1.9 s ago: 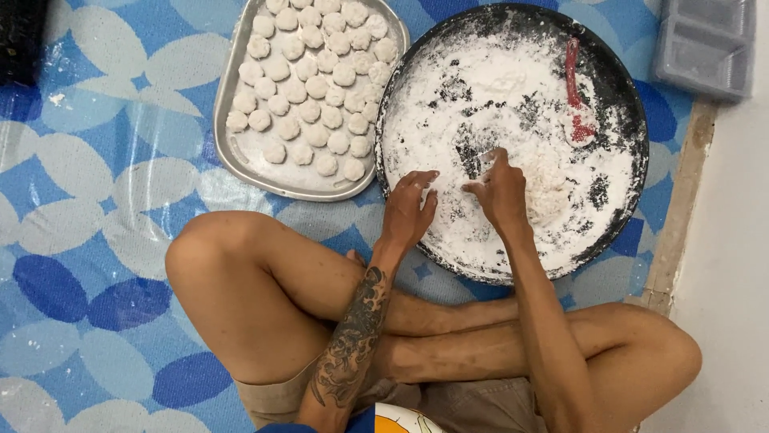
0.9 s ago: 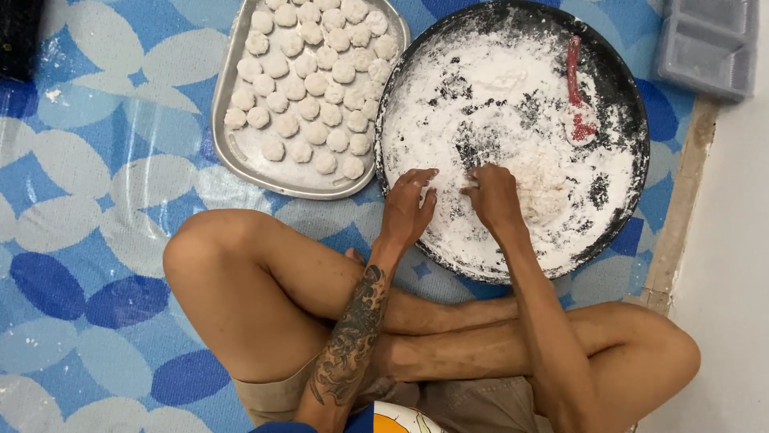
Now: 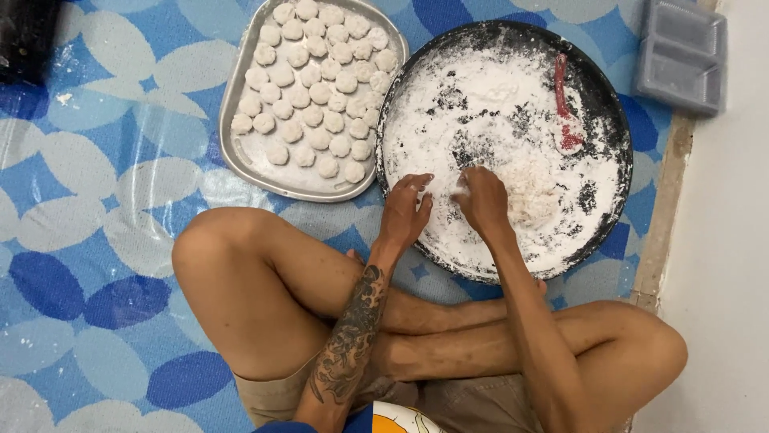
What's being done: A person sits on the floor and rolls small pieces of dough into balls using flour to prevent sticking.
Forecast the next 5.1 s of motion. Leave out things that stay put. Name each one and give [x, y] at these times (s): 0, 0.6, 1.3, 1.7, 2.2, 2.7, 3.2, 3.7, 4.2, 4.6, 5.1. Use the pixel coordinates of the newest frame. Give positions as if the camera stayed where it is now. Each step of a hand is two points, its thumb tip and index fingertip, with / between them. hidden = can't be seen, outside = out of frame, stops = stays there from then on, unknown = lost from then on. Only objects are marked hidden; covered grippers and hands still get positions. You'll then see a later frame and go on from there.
small flour-coated dough piece: [460, 188] [472, 180] [469, 188] [472, 192] [472, 187] [472, 181] [471, 175] [467, 123] [472, 136] [468, 163] [481, 196]
left hand: [428, 195]/[432, 177] [428, 196]/[433, 178] [427, 197]/[433, 178] [426, 197]/[433, 176] [428, 194]/[434, 175] [481, 257]/[518, 294] [477, 193]/[471, 168] [461, 128]/[461, 119] [463, 139]/[460, 129] [468, 170]/[465, 152] [474, 202]/[476, 181]
right hand: [451, 201]/[461, 189] [477, 180]/[477, 176] [462, 196]/[474, 185] [463, 198]/[469, 186] [467, 201]/[466, 193] [463, 190]/[473, 178] [470, 184]/[475, 176] [469, 131]/[475, 118] [467, 140]/[482, 125] [466, 176]/[481, 156] [475, 203]/[481, 197]

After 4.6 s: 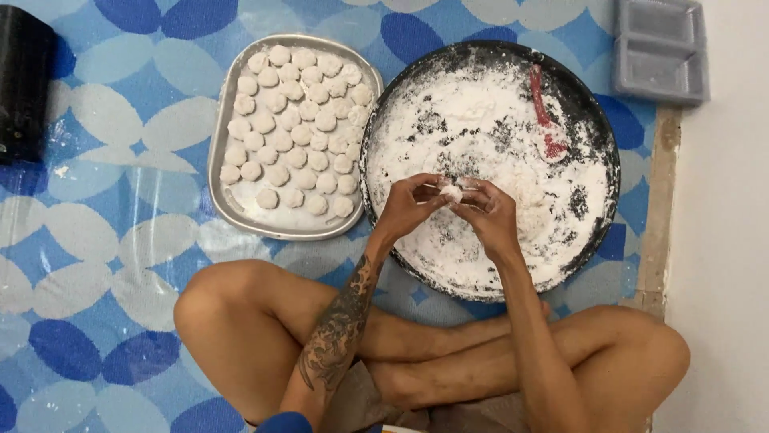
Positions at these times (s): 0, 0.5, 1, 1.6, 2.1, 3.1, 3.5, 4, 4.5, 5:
small flour-coated dough piece: [451, 192] [465, 227] [487, 245] [471, 239] [455, 219] [457, 211] [461, 222] [449, 208] [459, 215] [458, 211]
left hand: [451, 199]/[447, 181] [458, 234]/[458, 214] [487, 236]/[484, 218] [468, 234]/[462, 210] [450, 210]/[452, 221] [446, 211]/[448, 206] [469, 231]/[476, 207] [446, 213]/[441, 201] [446, 211]/[448, 193] [450, 215]/[449, 206]
right hand: [449, 206]/[463, 184] [460, 234]/[466, 226] [475, 256]/[490, 248] [466, 257]/[491, 228] [448, 230]/[461, 206] [468, 207]/[471, 207] [470, 211]/[465, 207] [457, 218]/[460, 211] stops

